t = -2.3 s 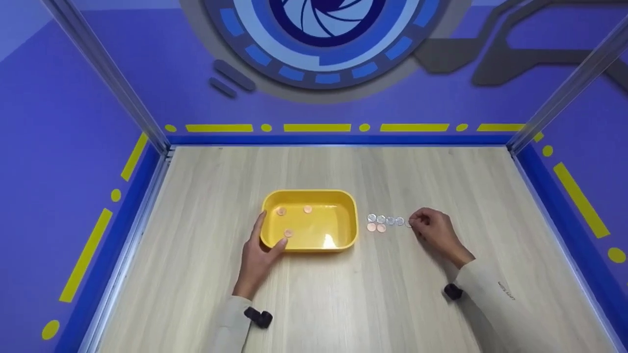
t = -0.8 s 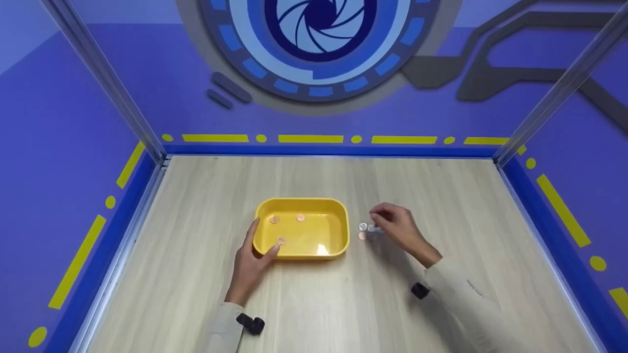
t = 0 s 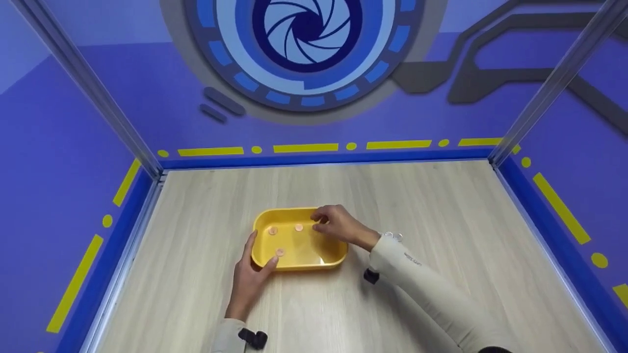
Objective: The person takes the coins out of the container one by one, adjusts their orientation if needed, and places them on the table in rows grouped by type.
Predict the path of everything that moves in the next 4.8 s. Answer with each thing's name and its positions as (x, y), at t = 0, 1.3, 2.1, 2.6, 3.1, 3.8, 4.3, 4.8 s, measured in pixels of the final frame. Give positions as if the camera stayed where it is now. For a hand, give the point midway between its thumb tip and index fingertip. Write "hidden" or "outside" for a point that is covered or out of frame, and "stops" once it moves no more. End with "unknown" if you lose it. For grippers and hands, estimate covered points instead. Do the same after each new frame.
copper coin: (298, 227) (298, 227) (301, 239) (312, 233) (333, 229) (357, 236) (374, 243) (381, 244)
right hand: (316, 227) (303, 233) (304, 243) (315, 237) (336, 233) (360, 241) (376, 247) (384, 248)

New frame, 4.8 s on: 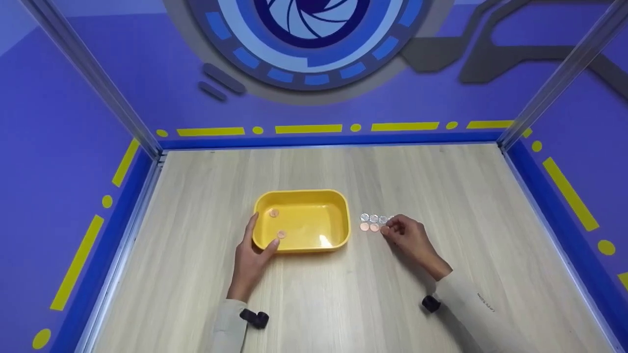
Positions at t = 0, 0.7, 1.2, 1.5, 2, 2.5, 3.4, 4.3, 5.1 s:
right hand: (387, 233) (387, 231) (379, 223) (363, 216) (333, 210) (316, 216) (299, 234) (297, 236) (286, 238)

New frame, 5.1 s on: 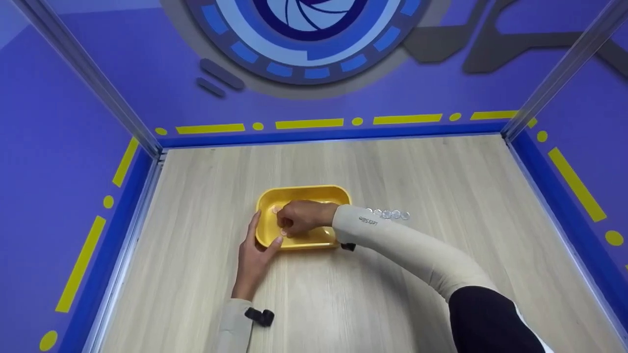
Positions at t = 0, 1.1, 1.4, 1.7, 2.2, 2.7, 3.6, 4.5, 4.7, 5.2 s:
copper coin: (284, 231) (281, 226) (286, 222) (293, 219) (304, 222) (321, 218) (346, 211) (381, 213) (388, 216) (397, 222)
right hand: (289, 235) (290, 231) (292, 226) (298, 224) (311, 230) (325, 223) (350, 215) (386, 217) (392, 221) (401, 225)

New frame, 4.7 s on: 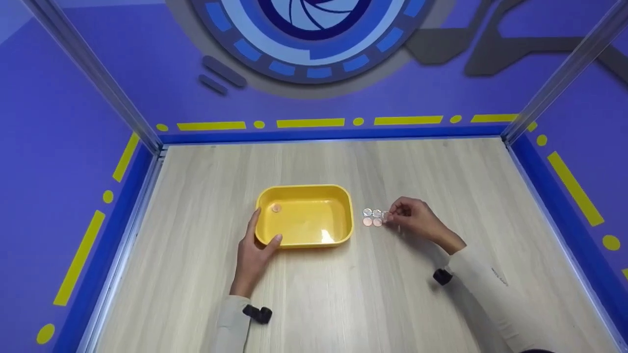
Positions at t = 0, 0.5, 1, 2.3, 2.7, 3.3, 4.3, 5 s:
right hand: (391, 221) (400, 226) (399, 227) (376, 209) (354, 202) (328, 200) (291, 204) (280, 212)

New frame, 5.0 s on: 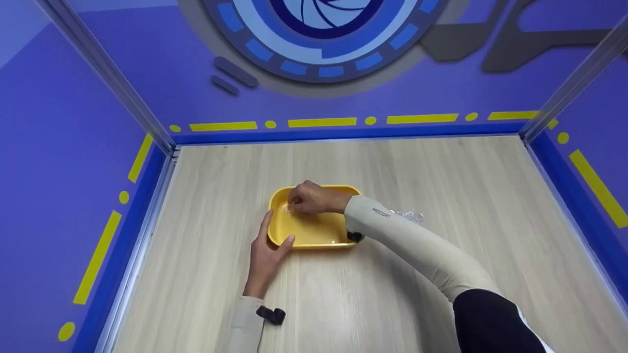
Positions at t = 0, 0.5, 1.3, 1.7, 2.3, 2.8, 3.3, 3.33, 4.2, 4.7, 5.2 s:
copper coin: (289, 208) (288, 215) (287, 221) (290, 221) (305, 215) (325, 215) (345, 212) (346, 212) (389, 209) (413, 214) (422, 226)
right hand: (292, 212) (292, 219) (291, 224) (295, 222) (308, 219) (326, 220) (346, 216) (347, 216) (390, 213) (414, 218) (424, 228)

